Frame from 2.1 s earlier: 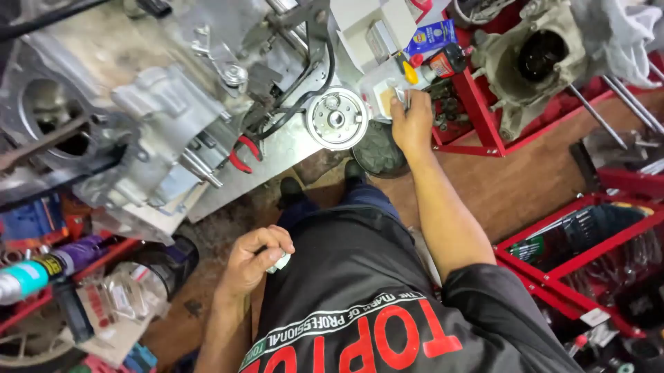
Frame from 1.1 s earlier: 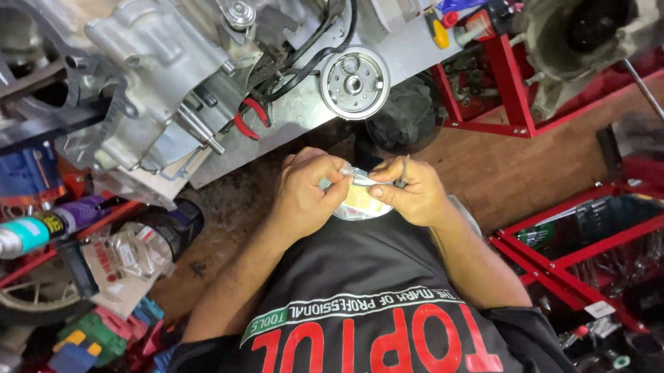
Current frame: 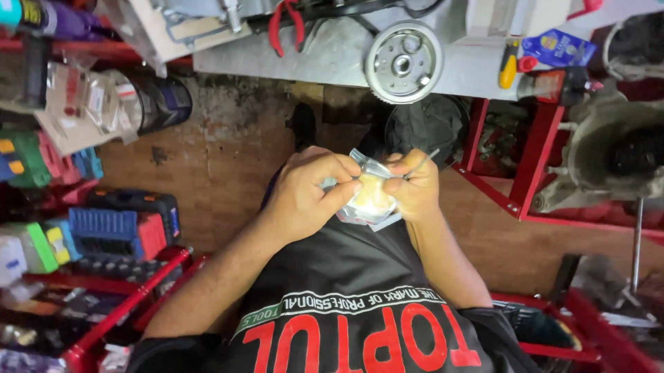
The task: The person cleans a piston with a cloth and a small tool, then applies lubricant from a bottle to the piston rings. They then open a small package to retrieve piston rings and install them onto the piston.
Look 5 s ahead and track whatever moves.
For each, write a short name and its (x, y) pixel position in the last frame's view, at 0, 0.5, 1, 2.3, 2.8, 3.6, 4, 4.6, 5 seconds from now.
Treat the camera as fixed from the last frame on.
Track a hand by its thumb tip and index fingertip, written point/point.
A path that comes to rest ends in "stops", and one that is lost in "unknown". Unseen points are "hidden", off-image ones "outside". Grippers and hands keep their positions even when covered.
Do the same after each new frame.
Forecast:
silver piston: (328, 183) (231, 226) (191, 266) (41, 254) (59, 264) (98, 285) (221, 335) (279, 305) (288, 236)
small clear plastic bag with yellow label: (369, 193) (269, 229) (221, 282) (176, 150) hidden hidden hidden hidden hidden
steel piston pin: (376, 170) (277, 220) (227, 272) (58, 238) outside (127, 284) (245, 362) (312, 317) (321, 240)
small green-handled screwdriver: (417, 168) hidden hidden (203, 167) (74, 141) (180, 258) (283, 372) (342, 344) (348, 263)
left hand: (356, 181)/(346, 185) (256, 224)/(243, 234) (212, 272)/(214, 268) (53, 245)/(52, 250) outside (75, 265)/(89, 266) (219, 311)/(225, 312) (300, 280)/(299, 285) (314, 206)/(318, 210)
right hand: (385, 186)/(392, 170) (283, 227)/(295, 222) (237, 277)/(244, 270) (186, 152)/(194, 151) (60, 133)/(59, 137) (136, 290)/(134, 277) (253, 366)/(254, 359) (317, 325)/(325, 319) (317, 245)/(333, 235)

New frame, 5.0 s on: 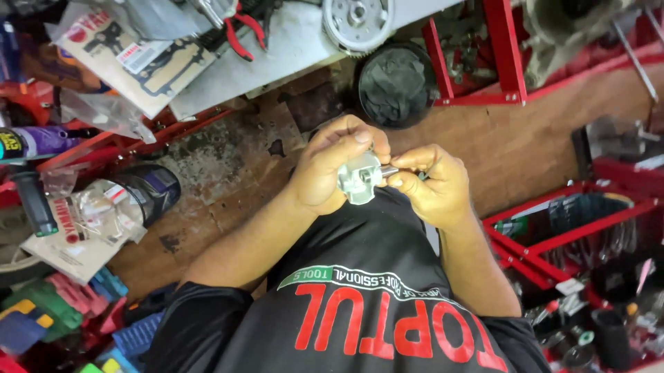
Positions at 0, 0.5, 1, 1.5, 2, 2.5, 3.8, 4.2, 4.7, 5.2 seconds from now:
silver piston: (359, 177) (406, 119) (483, 132) (508, 175) (447, 186) (407, 202) (417, 200) (414, 202) (410, 193) (418, 191)
small green-handled screwdriver: (422, 175) (453, 132) (529, 130) (567, 159) hidden hidden (464, 204) (461, 196) (460, 193) (460, 187)
small wire circlip: hidden hidden hidden (519, 164) (466, 186) (420, 210) hidden (423, 201) (419, 196) hidden
left hand: (370, 134)/(372, 140) (399, 78)/(404, 86) (496, 125)/(490, 130) (536, 189)/(524, 159) (456, 203)/(465, 156) (416, 220)/(421, 167) (429, 214)/(426, 171) (421, 215)/(426, 174) (423, 206)/(422, 167) (432, 210)/(431, 164)
right hand: (387, 176)/(394, 162) (415, 137)/(424, 101) (474, 148)/(492, 91) (526, 165)/(530, 163) (476, 185)/(479, 187) (424, 209)/(433, 214) (430, 207)/(447, 213) (426, 205)/(434, 207) (423, 198)/(436, 205) (431, 194)/(441, 200)

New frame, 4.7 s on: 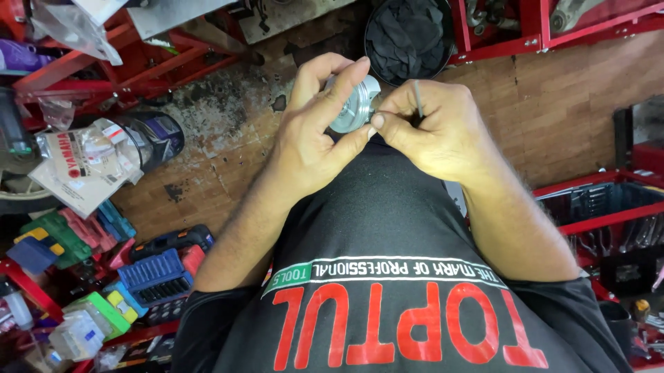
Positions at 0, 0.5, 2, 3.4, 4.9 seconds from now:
silver piston: (353, 103) (359, 98) (367, 92) (365, 97) (375, 89)
small green-handled screwdriver: (420, 112) (419, 104) (418, 94) (464, 130) (446, 151)
left hand: (371, 124)/(364, 63) (378, 126)/(373, 58) (380, 125)/(385, 56) (381, 120)/(388, 64) (395, 116)/(419, 73)
right hand: (377, 118)/(390, 126) (385, 112)/(395, 118) (386, 102)/(393, 111) (459, 87)/(427, 101) (453, 163)/(413, 132)

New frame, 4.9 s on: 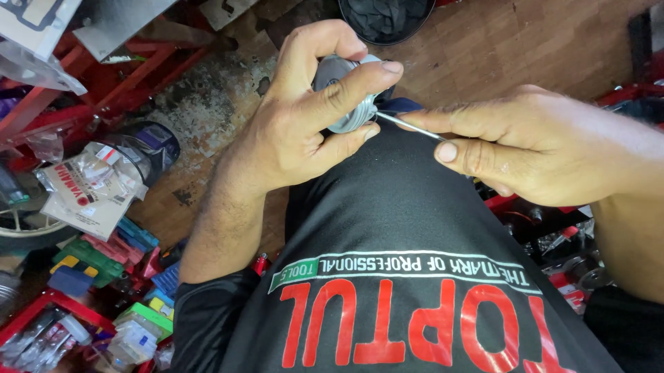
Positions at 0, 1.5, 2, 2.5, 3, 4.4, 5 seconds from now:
silver piston: (347, 93) (298, 49) (295, 48) (299, 58) (292, 54) (307, 55) (312, 55)
small green-handled screwdriver: (441, 139) (339, 77) (327, 70) (331, 76) (356, 136) (389, 132) (392, 134)
left hand: (377, 114)/(392, 70) (334, 51)/(288, 17) (343, 51)/(267, 14) (344, 61)/(285, 37) (336, 60)/(269, 22) (351, 116)/(297, 18) (357, 104)/(307, 23)
right hand: (450, 153)/(402, 120) (368, 146)/(353, 76) (359, 149)/(361, 76) (354, 160)/(356, 84) (358, 157)/(342, 74) (406, 140)/(339, 67) (406, 140)/(342, 72)

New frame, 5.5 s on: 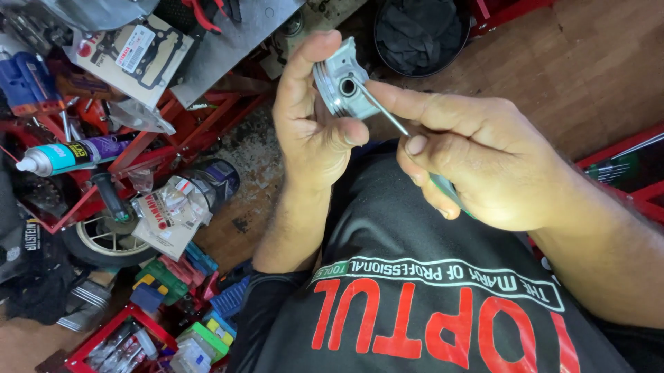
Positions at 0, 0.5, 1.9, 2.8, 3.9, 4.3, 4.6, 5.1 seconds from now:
silver piston: (344, 83) (346, 90) (444, 69) (421, 137) (239, 263) (203, 210) (201, 133) (154, 109)
small green-handled screwdriver: (413, 141) (420, 145) (463, 67) (444, 101) hidden hidden hidden (191, 88)
left hand: (353, 138)/(330, 41) (348, 147)/(336, 44) (470, 69)/(495, 23) (433, 162)/(403, 139) (250, 247)/(246, 235) (212, 213)/(214, 200) (221, 146)/(218, 133) (153, 129)/(135, 112)
right hand: (417, 145)/(373, 90) (419, 144)/(373, 90) (456, 110)/(437, 72) (440, 125)/(412, 110) (223, 290)/(192, 270) (198, 214)/(157, 194) (174, 138)/(141, 101) (179, 142)/(154, 78)

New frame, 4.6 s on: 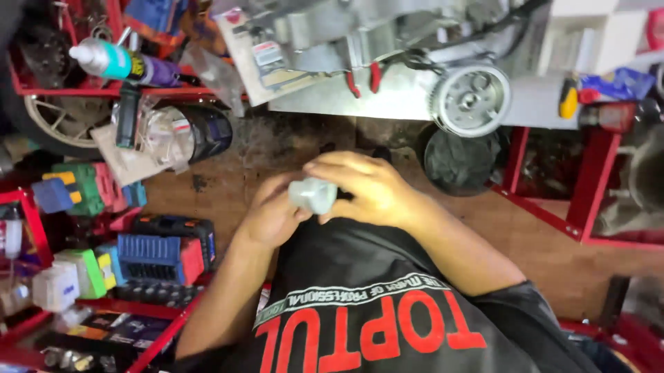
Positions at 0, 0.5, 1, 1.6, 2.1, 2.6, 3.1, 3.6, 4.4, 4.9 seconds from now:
silver piston: (312, 195) (289, 149) (277, 165) (289, 194) (308, 197) (333, 188) (294, 172) (294, 180) (228, 224) (241, 221)
small green-handled screwdriver: hidden (326, 149) (433, 128) (553, 104) (521, 110) (519, 118) stops
left hand: (302, 191)/(309, 181) (280, 169)/(272, 141) (258, 170)/(274, 151) (276, 208)/(277, 182) (296, 212)/(297, 188) (319, 200)/(323, 175) (279, 182)/(288, 160) (284, 194)/(291, 176) (216, 226)/(214, 220) (226, 218)/(227, 200)
right hand: (318, 221)/(308, 168) (287, 185)/(304, 122) (372, 169)/(376, 157) (569, 113)/(572, 109) (532, 114)/(523, 130) (432, 249)/(432, 238) (483, 185)/(471, 186) (288, 213)/(310, 152) (233, 251)/(261, 181) (236, 256)/(275, 179)

